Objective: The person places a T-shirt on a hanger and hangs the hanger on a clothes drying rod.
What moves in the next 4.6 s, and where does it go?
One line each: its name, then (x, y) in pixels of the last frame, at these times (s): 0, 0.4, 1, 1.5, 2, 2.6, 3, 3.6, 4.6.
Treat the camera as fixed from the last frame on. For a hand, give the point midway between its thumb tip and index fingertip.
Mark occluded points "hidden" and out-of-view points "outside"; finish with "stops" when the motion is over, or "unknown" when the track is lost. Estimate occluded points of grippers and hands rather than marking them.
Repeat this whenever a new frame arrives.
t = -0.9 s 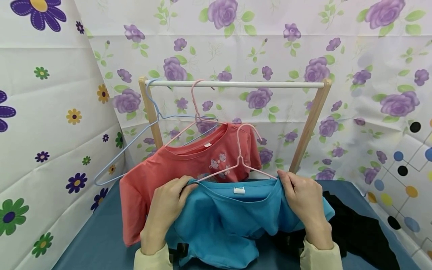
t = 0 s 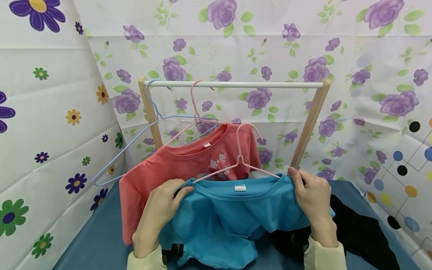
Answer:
teal T-shirt: (229, 219) (229, 218) (222, 216) (221, 215) (220, 214) (216, 209) (215, 206) (216, 202) (218, 186)
pink wire hanger: (240, 157) (241, 156) (231, 152) (229, 151) (227, 150) (217, 142) (215, 135) (211, 131) (213, 104)
left hand: (189, 188) (187, 185) (180, 184) (178, 183) (176, 182) (168, 181) (166, 179) (165, 177) (169, 155)
right hand: (290, 179) (288, 177) (296, 159) (297, 152) (293, 155) stops

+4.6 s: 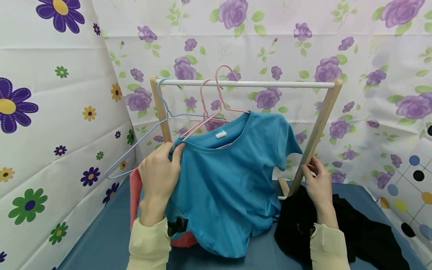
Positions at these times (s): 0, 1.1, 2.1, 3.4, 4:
teal T-shirt: (225, 184) (229, 192) (224, 192) stops
pink wire hanger: (222, 103) (232, 113) stops
left hand: (178, 152) (190, 154) (174, 146) (144, 144) (138, 143)

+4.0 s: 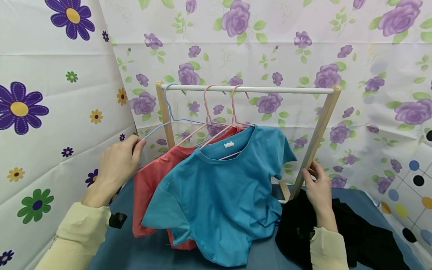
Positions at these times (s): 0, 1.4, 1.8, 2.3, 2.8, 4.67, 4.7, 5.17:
light blue wire hanger: (171, 116) (152, 112) (137, 125) (118, 134) (102, 136) (114, 135) (115, 136) (126, 136)
black T-shirt: (348, 231) (348, 231) (348, 231) (348, 231) (348, 231) (348, 231) (348, 231) (323, 228)
left hand: (143, 145) (132, 149) (126, 164) (111, 174) (97, 176) (107, 176) (107, 176) (114, 176)
right hand: (301, 162) (301, 162) (301, 162) (301, 162) (302, 163) (349, 213) (349, 213) (349, 217)

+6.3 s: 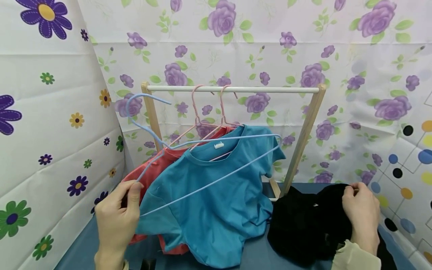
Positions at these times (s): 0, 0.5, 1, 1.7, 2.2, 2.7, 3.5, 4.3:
light blue wire hanger: (164, 146) (199, 147) (221, 150) (224, 155) (224, 157) (225, 161) (236, 168) (227, 158)
black T-shirt: (317, 225) (320, 220) (311, 211) (294, 200) (295, 200) (293, 201) (292, 204) (289, 204)
left hand: (141, 183) (173, 181) (192, 181) (193, 184) (192, 184) (193, 185) (200, 188) (194, 182)
right hand: (345, 185) (337, 178) (319, 171) (314, 170) (314, 171) (313, 171) (300, 168) (290, 168)

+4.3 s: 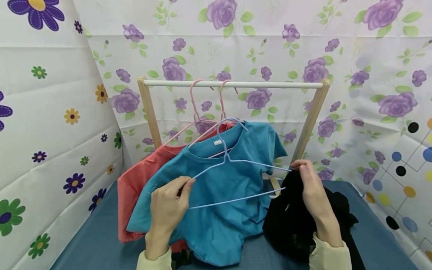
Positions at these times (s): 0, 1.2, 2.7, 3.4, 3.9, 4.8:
light blue wire hanger: (227, 156) (228, 159) (239, 170) (254, 176) (258, 176) (286, 174)
black T-shirt: (297, 214) (300, 217) (294, 221) (288, 223) (286, 223) (293, 223)
left hand: (192, 181) (192, 183) (202, 186) (213, 191) (217, 191) (233, 190)
right hand: (292, 166) (297, 173) (274, 182) (265, 182) (261, 182) (279, 184)

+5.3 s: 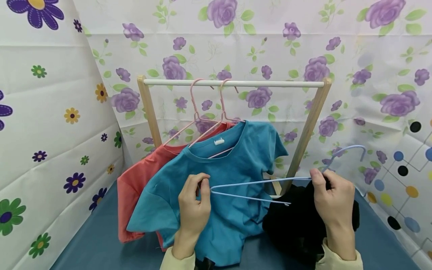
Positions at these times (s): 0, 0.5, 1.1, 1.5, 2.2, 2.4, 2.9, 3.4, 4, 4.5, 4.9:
light blue wire hanger: (324, 170) (331, 172) (331, 171) (333, 171) (330, 171) (326, 171) (317, 174) (312, 176) (309, 178) (305, 179) (301, 180)
black T-shirt: (305, 221) (307, 222) (308, 222) (307, 222) (299, 219) (296, 217) (289, 217) (287, 217) (286, 218) (287, 220) (288, 223)
left hand: (205, 178) (250, 201) (269, 237) (257, 222) (226, 201) (219, 197) (209, 195) (206, 195) (205, 195) (208, 196) (219, 194)
right hand: (316, 180) (325, 181) (322, 181) (325, 181) (323, 180) (317, 180) (309, 183) (305, 183) (304, 185) (301, 186) (295, 188)

